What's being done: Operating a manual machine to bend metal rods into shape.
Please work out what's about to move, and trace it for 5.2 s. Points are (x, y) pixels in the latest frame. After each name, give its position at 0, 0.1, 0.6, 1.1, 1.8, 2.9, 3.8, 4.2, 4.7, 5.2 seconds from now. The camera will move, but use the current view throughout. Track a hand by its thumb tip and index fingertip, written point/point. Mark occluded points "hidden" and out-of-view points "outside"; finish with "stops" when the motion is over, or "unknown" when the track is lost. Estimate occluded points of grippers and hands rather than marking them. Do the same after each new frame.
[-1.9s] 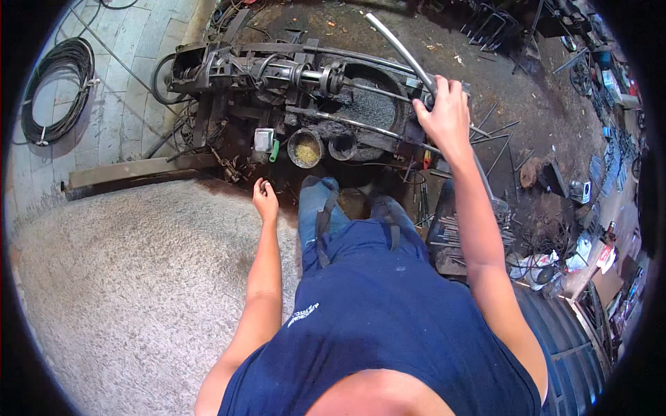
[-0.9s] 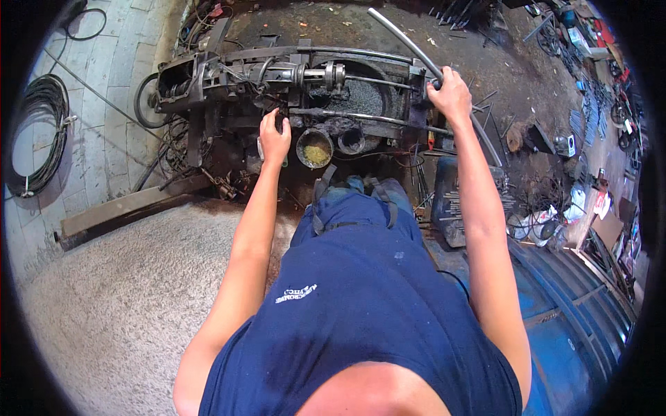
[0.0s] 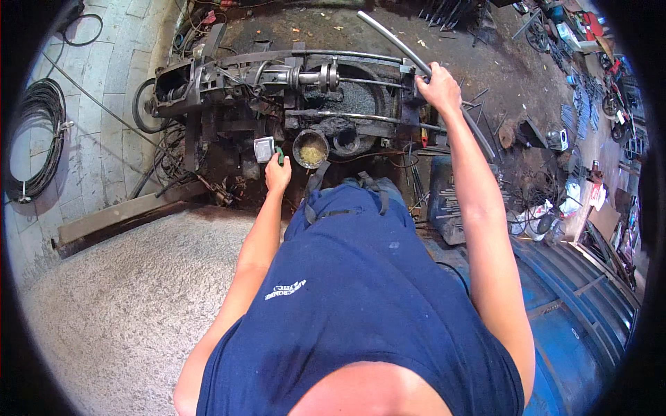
oil brush with red-tipped handle: (424, 133) (424, 133) (424, 133) (424, 133) hidden (425, 121) (354, 89) (354, 88) (412, 146) (425, 124)

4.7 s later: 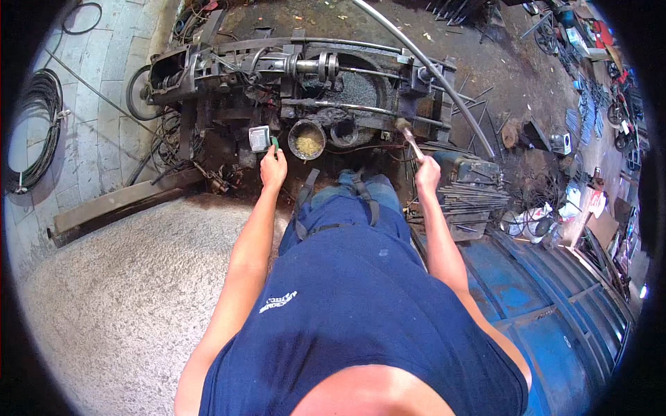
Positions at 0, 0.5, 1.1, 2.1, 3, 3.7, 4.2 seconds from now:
oil brush with red-tipped handle: (411, 140) (425, 118) (423, 116) (425, 121) stops
right hand: (423, 158)/(419, 161) (424, 130)/(418, 132) (420, 135)/(424, 135) (408, 45)/(420, 37) (401, 48)/(411, 44) stops

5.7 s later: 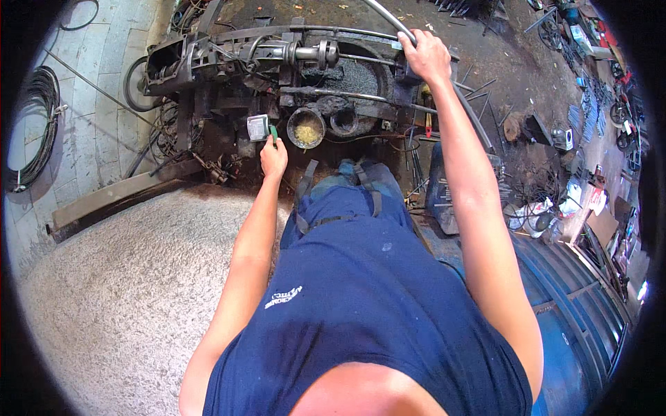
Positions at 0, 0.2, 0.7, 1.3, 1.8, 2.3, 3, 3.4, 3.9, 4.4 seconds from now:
green control lever: (274, 133) (273, 133) (273, 133) (273, 133) (273, 133) (274, 133) (276, 137) (280, 142) (288, 132) (288, 132)
right hand: (401, 36)/(413, 32) (402, 36)/(414, 34) (400, 36)/(412, 34) (399, 36)/(410, 34) (399, 36)/(411, 33) (398, 36)/(412, 35) (398, 38)/(414, 37) (396, 42)/(409, 31) (408, 84)/(441, 71) (395, 66)/(432, 48)

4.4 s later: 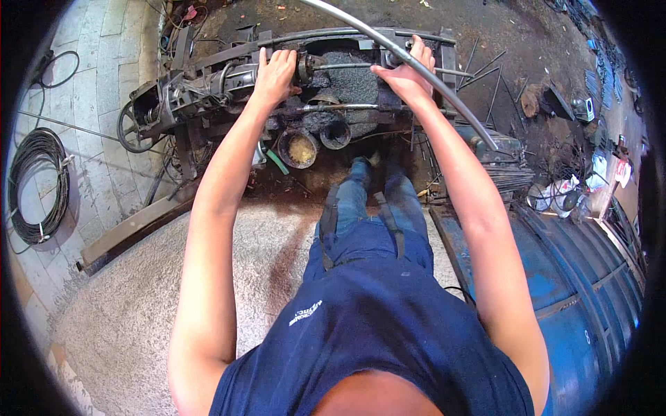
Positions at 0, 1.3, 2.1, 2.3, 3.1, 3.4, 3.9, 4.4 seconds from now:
left hand: (296, 85)/(294, 52) (302, 72)/(281, 39) (294, 59)/(300, 66) (291, 64)/(296, 69) (281, 69)/(288, 73) (278, 65)/(289, 71) (293, 53)/(300, 64) (296, 54)/(302, 58)
right hand: (377, 66)/(417, 36) (384, 68)/(407, 72) (388, 71)/(416, 67) (385, 74)/(413, 69) (388, 72)/(415, 58) (390, 73)/(416, 61) (387, 74)/(416, 62) (384, 73)/(414, 61)

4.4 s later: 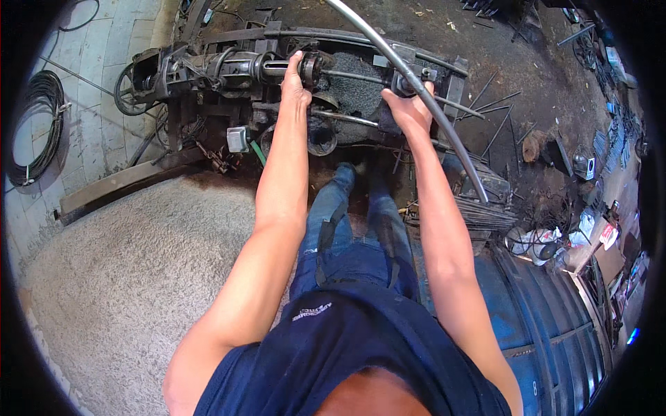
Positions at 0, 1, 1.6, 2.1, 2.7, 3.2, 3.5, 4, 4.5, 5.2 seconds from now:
sliding vise with long steel handle: (410, 79) (424, 84) (411, 82) (427, 88) (427, 87) (447, 98) (437, 97) (444, 101) (427, 91) (431, 75)
left hand: (301, 51)/(307, 55) (306, 55)/(312, 63) (299, 55)/(306, 59) (310, 54)/(316, 62) (310, 54)/(316, 63) (320, 59)/(323, 66) (315, 59)/(320, 65) (319, 63)/(323, 71) (310, 59)/(320, 68) (260, 167)/(263, 167)
right hand: (384, 91)/(420, 85) (392, 93)/(421, 86) (385, 90)/(416, 86) (398, 95)/(426, 91) (396, 94)/(425, 88) (410, 99)/(429, 101) (404, 99)/(431, 96) (409, 104)/(433, 101) (399, 99)/(433, 93) (426, 150)/(431, 146)

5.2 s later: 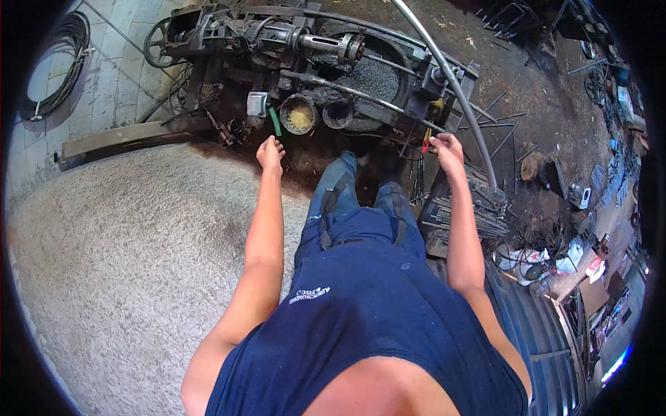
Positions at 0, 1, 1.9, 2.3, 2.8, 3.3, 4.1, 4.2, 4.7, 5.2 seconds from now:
green control lever: (275, 122) (271, 119) (267, 111) stops
sliding vise with long steel handle: (443, 73) (457, 71) (448, 68) stops
left hand: (271, 135)/(274, 137) (272, 123)/(279, 130) (266, 111)/(272, 116) stops
right hand: (431, 138)/(436, 137) (443, 46)/(456, 53) (428, 46)/(452, 51) stops

